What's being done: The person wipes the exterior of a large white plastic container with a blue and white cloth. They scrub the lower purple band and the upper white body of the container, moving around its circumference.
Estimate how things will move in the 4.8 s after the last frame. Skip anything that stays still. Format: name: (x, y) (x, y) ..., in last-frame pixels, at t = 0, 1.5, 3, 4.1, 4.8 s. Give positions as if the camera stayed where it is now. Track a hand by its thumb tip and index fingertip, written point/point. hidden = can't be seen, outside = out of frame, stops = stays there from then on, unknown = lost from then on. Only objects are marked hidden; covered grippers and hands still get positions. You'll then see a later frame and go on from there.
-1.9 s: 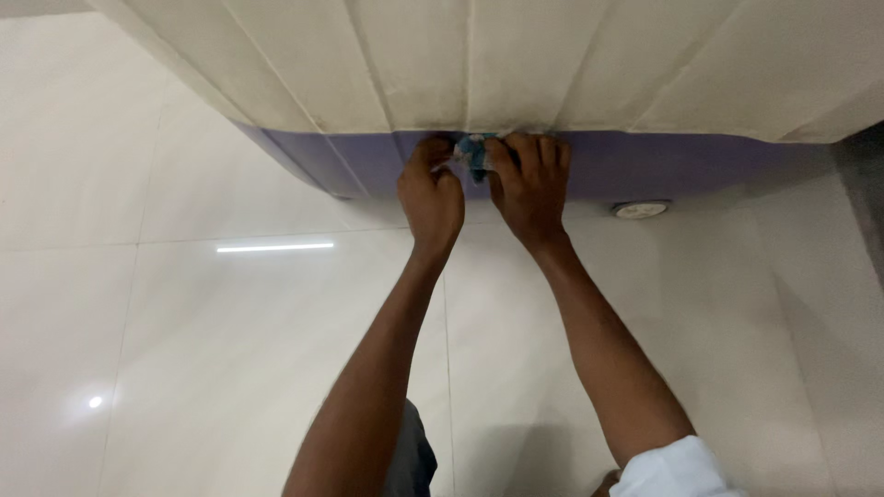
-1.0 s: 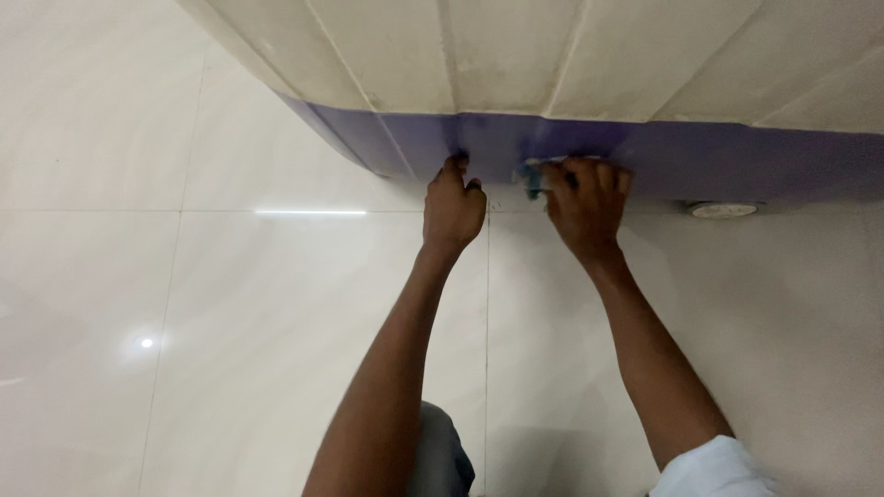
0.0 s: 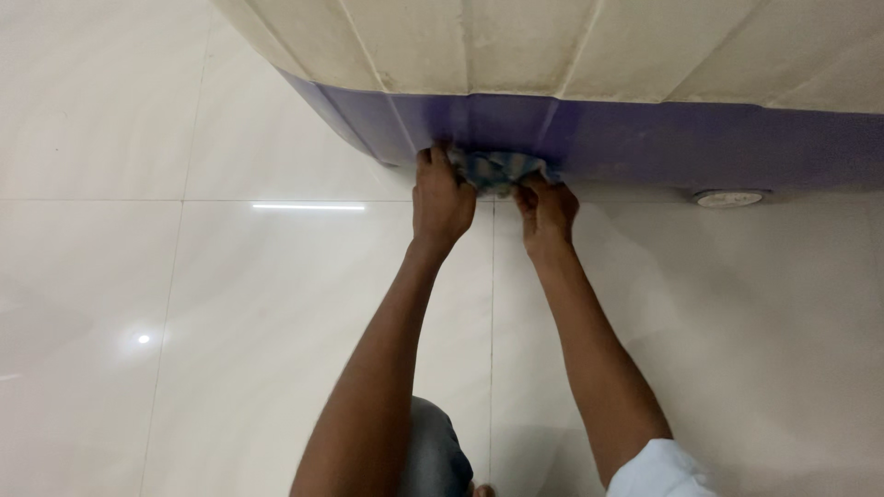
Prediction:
blue and white cloth: (503, 170) (504, 163) (667, 10) outside outside
left hand: (457, 186)/(445, 141) (428, 192)/(423, 151) (468, 50)/(422, 57) (485, 77)/(412, 13) (456, 2)/outside
right hand: (528, 175)/(530, 178) (471, 176)/(455, 159) (624, 55)/(609, 24) outside outside

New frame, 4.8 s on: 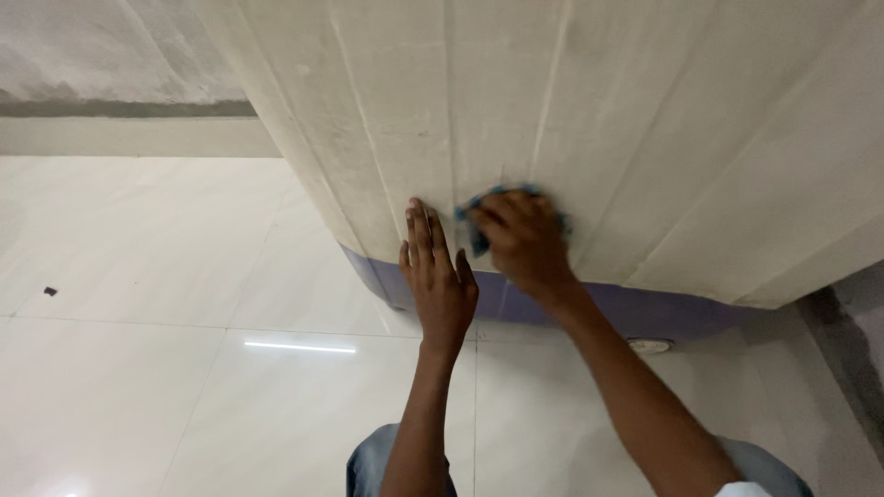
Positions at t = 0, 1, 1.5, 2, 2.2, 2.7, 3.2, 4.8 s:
blue and white cloth: (508, 211) (532, 148) (527, 140) (550, 66) (536, 81) (517, 57) outside hidden
left hand: (457, 252)/(431, 212) (425, 126)/(417, 73) (433, 110)/(428, 57) (436, 115)/(429, 65) (429, 114)/(421, 64) (403, 6)/outside (413, 8)/outside (416, 24)/outside
right hand: (495, 224)/(473, 209) (510, 172)/(498, 146) (515, 171)/(486, 127) (511, 98)/(491, 41) (525, 107)/(493, 63) (498, 96)/(455, 62) outside unknown

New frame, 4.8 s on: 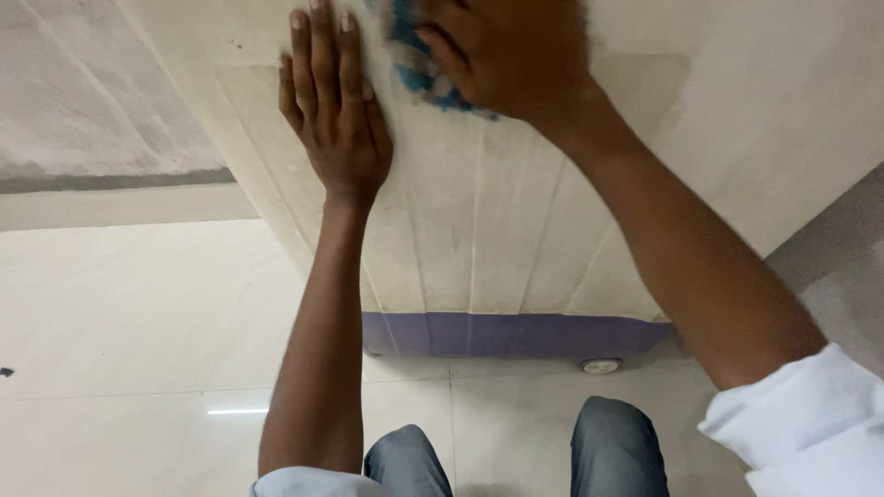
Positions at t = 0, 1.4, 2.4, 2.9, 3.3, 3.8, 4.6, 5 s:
left hand: (354, 76)/(345, 21) (349, 89)/(335, 28) outside outside outside outside outside outside

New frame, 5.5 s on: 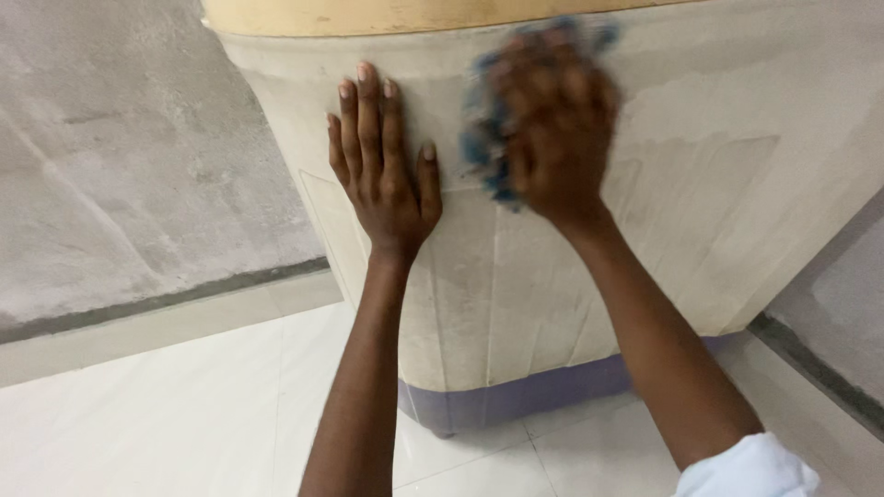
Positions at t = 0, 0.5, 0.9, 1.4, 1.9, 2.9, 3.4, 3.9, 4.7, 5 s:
blue and white cloth: (522, 105) (528, 130) (499, 158) (499, 184) (489, 173) (514, 209) (510, 243) (502, 263) (512, 257) (544, 248)
left hand: (418, 137)/(386, 84) (420, 134)/(388, 83) (416, 135)/(386, 83) (416, 139)/(382, 89) (415, 144)/(383, 90) (419, 214)/(402, 176) (432, 277)/(423, 240) (436, 319)/(428, 275) (448, 315)/(426, 282) (446, 315)/(424, 282)
right hand: (511, 116)/(500, 61) (513, 137)/(504, 86) (484, 167)/(476, 118) (479, 198)/(466, 159) (464, 195)/(458, 147) (488, 221)/(493, 177) (484, 256)/(486, 217) (479, 284)/(466, 251) (497, 285)/(482, 253) (521, 273)/(512, 241)

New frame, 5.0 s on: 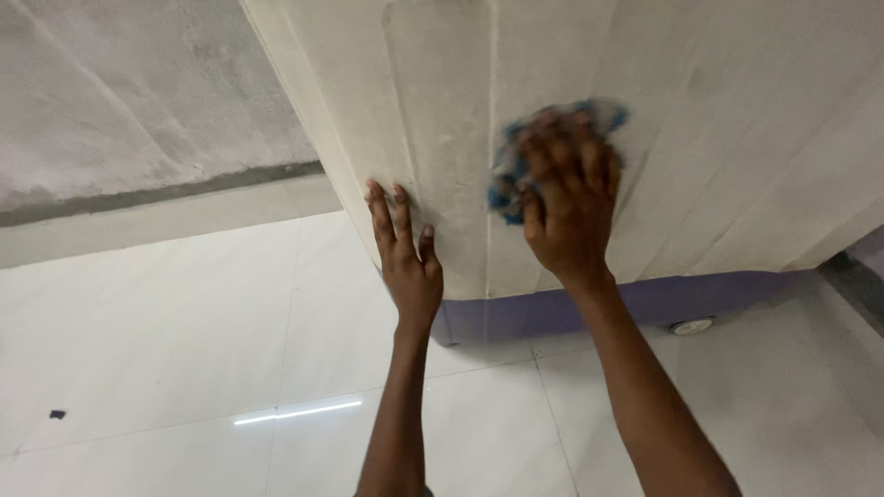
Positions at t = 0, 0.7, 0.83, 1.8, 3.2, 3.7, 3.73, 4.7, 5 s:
blue and white cloth: (547, 155) (492, 177) (486, 180) (520, 168) (478, 240) (471, 246) (471, 245) (467, 252) (499, 246)
left hand: (428, 225)/(400, 182) (421, 239)/(403, 187) (417, 241)/(401, 189) (437, 235)/(375, 204) (431, 245)/(374, 213) (429, 256)/(379, 220) (428, 257)/(379, 220) (422, 261)/(385, 225) (428, 262)/(387, 229)
right hand: (517, 183)/(508, 142) (466, 196)/(464, 155) (469, 204)/(456, 168) (499, 186)/(507, 142) (470, 259)/(453, 229) (467, 260)/(448, 231) (469, 261)/(446, 233) (466, 268)/(443, 248) (492, 259)/(486, 232)

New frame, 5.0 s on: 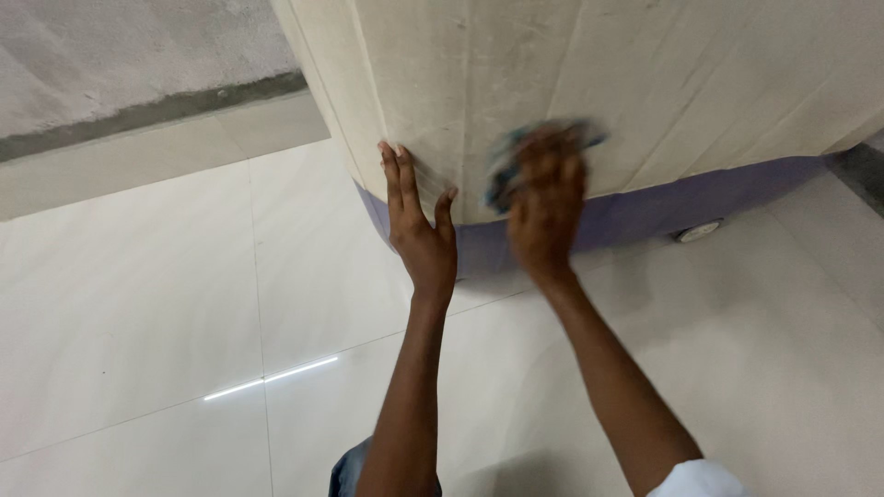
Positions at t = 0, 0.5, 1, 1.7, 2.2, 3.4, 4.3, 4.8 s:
blue and white cloth: (536, 160) (511, 176) (500, 187) (526, 155) (523, 166) (493, 198) (479, 240) (524, 230)
left hand: (451, 187)/(402, 145) (451, 193)/(400, 147) (452, 190)/(398, 147) (444, 187)/(392, 149) (442, 187)/(389, 150) (450, 218)/(399, 183) (438, 221)/(393, 197) (443, 223)/(399, 200)
right hand: (525, 179)/(522, 142) (508, 194)/(490, 165) (494, 204)/(477, 176) (508, 179)/(513, 144) (497, 183)/(522, 145) (490, 217)/(485, 187) (481, 226)/(512, 212) (533, 228)/(556, 208)

